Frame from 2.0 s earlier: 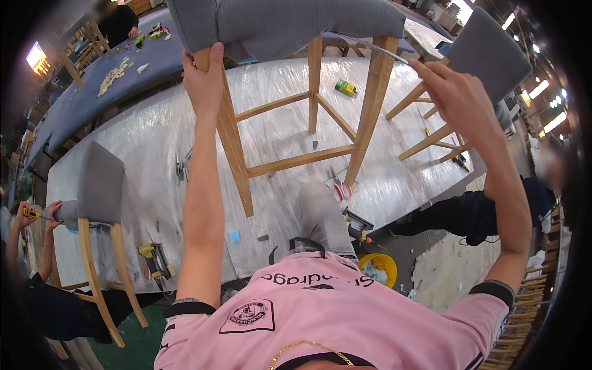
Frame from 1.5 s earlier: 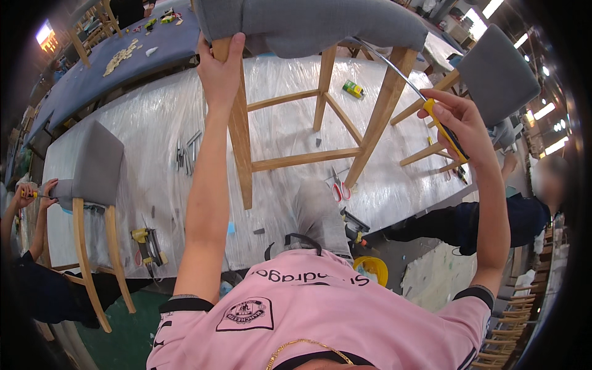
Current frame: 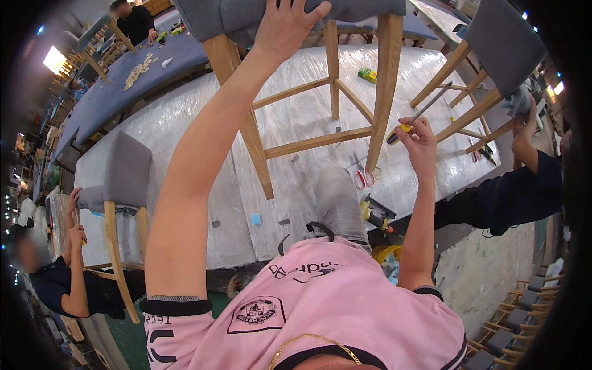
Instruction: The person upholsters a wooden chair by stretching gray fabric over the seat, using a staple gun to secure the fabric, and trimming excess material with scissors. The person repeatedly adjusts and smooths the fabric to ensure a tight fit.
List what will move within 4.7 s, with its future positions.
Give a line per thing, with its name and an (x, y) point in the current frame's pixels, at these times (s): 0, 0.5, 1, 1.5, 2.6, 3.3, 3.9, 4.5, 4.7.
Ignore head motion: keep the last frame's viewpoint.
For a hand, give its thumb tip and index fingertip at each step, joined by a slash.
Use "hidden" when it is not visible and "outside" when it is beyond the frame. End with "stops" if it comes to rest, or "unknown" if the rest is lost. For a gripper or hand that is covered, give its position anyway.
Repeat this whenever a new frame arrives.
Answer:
yellow-handled screwdriver: (414, 118) (389, 136) (360, 127) (340, 204) (417, 63) (421, 63) (415, 61) (403, 53) (405, 51)
left hand: (316, 16)/(323, 1) (301, 6)/outside outside (311, 1)/outside (316, 1)/outside (314, 3)/outside (310, 3)/outside outside outside
right hand: (397, 129)/(399, 121) (385, 131)/(380, 132) (358, 132)/(351, 127) (339, 188)/(329, 179) (430, 86)/(428, 63) (430, 84)/(429, 61) (425, 80)/(423, 58) (415, 74)/(412, 51) (421, 74)/(413, 52)

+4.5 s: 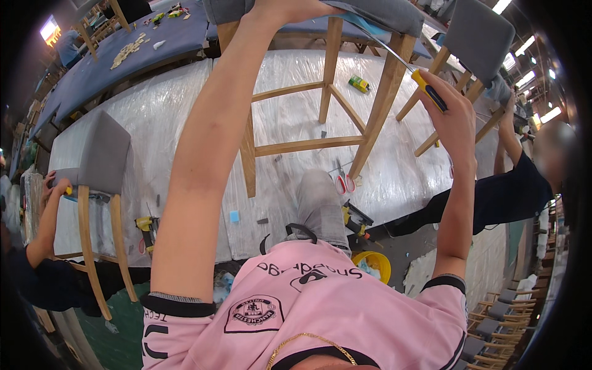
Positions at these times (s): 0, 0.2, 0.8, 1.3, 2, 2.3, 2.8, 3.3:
yellow-handled screwdriver: (413, 72) (416, 71) (424, 73) (428, 72) (429, 68) (430, 68) stops
right hand: (422, 94)/(422, 72) (426, 94)/(423, 73) (435, 93)/(430, 74) (439, 94)/(434, 75) (444, 88)/(436, 70) stops

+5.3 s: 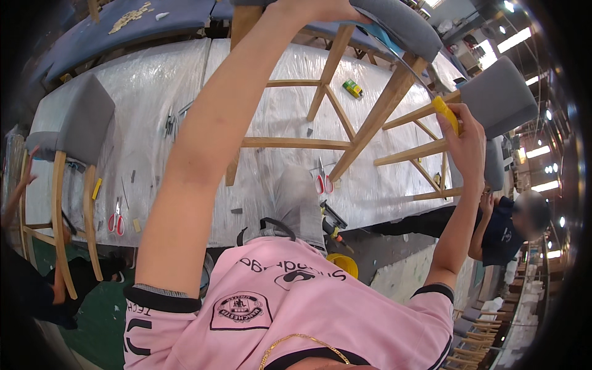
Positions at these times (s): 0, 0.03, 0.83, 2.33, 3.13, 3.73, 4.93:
wooden chair with gray upholstery: (328, 23) (329, 24) (328, 20) (349, 11) (345, 13) (352, 33) (359, 37)
yellow-handled screwdriver: (434, 98) (435, 97) (384, 164) (355, 191) stops
yellow and black pneumatic staple gun: (331, 222) (331, 222) (331, 222) (319, 217) (334, 219) (382, 192) (423, 114)
left hand: (366, 15)/outside (365, 15)/outside (365, 12)/outside (427, 11)/outside (397, 36)/(418, 11) (442, 54)/(427, 7) (401, 56)/(446, 57)
right hand: (441, 114)/(449, 106) (441, 113)/(450, 106) (383, 169)/(378, 163) (317, 222)/(311, 224) (338, 214)/(331, 214) (375, 188)/(376, 178) (391, 99)/(403, 94)

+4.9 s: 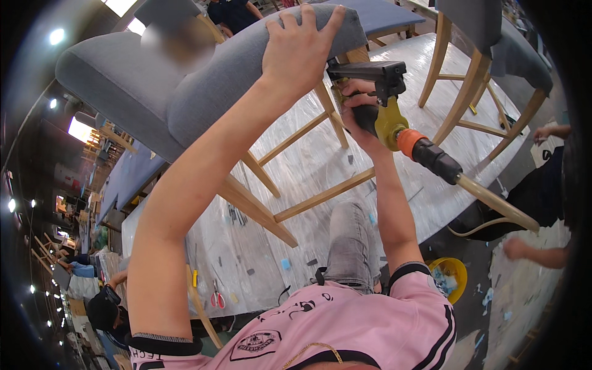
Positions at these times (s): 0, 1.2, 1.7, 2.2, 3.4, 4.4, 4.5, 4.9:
wooden chair with gray upholstery: (259, 88) (242, 99) (246, 96) (250, 95) (240, 94) (235, 100) (238, 98) (246, 96)
yellow and black pneumatic staple gun: (375, 97) (381, 102) (364, 108) (344, 114) (344, 118) (338, 105) (340, 112) (329, 134)
left hand: (318, 56)/(343, 10) (312, 54)/(301, 5) (305, 62)/(310, 14) (289, 59)/(320, 20) (285, 75)/(284, 22) (272, 74)/(250, 24) (273, 79)/(253, 27) (272, 90)/(274, 37)
right hand: (345, 106)/(344, 94) (341, 110)/(346, 107) (330, 115)/(330, 91) (324, 121)/(318, 109) (310, 129)/(310, 128) (309, 124)/(305, 113) (307, 125)/(307, 115) (302, 140)/(302, 121)

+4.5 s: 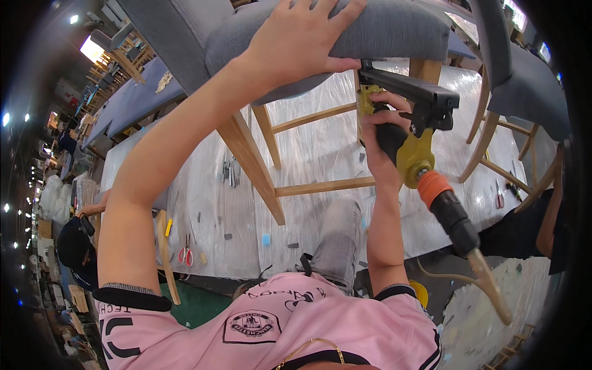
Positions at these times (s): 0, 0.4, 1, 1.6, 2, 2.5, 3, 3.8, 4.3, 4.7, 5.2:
wooden chair with gray upholstery: (305, 60) (314, 61) (309, 55) (298, 63) (307, 57) (307, 48) (300, 50) (304, 59) (298, 55) (299, 54) (293, 55)
yellow and black pneumatic staple gun: (405, 122) (382, 137) (374, 131) (386, 119) (365, 127) (352, 117) (362, 107) (338, 120) (344, 111) (338, 120) (321, 121)
left hand: (352, 58)/outside (340, 67)/(377, 18) (335, 58)/(373, 19) (331, 60)/outside (321, 63)/(345, 12) (318, 69)/(346, 10) (319, 57)/outside (296, 52)/(324, 8) (296, 63)/outside (293, 62)/(308, 12) (278, 55)/(309, 17)
right hand: (366, 120)/(372, 109) (351, 131)/(361, 113) (355, 130)/(361, 111) (352, 120)/(354, 101) (337, 128)/(345, 107) (329, 118)/(335, 112) (332, 114)/(326, 112) (321, 117)/(319, 105) (317, 120)/(310, 111) (310, 127)/(321, 110) (298, 126)/(308, 116)

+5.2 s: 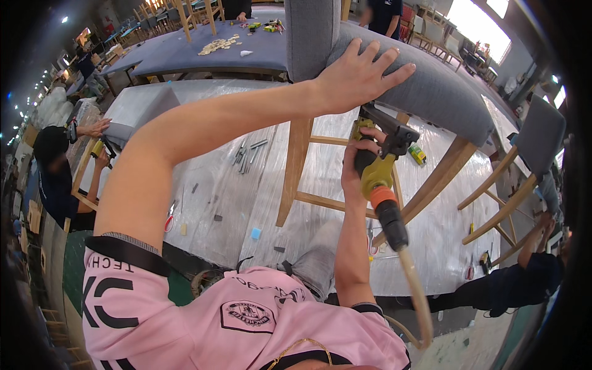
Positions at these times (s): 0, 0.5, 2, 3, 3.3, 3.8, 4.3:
wooden chair with gray upholstery: (384, 88) (385, 90) (384, 87) (385, 81) (389, 83) (389, 85) (383, 74)
yellow and black pneumatic staple gun: (379, 148) (390, 148) (363, 142) (363, 130) (366, 140) (368, 131) (382, 248)
left hand: (369, 81)/(413, 70) (362, 94)/(403, 54) (330, 85)/(380, 53) (330, 67)/(382, 52) (326, 61)/(381, 50) (338, 59)/(383, 35) (326, 88)/(291, 50)
right hand: (360, 144)/(370, 139) (362, 147)/(374, 146) (342, 134)/(344, 125) (332, 136)/(340, 134) (340, 138)/(345, 133) (343, 132)/(347, 128) (372, 246)/(377, 244)

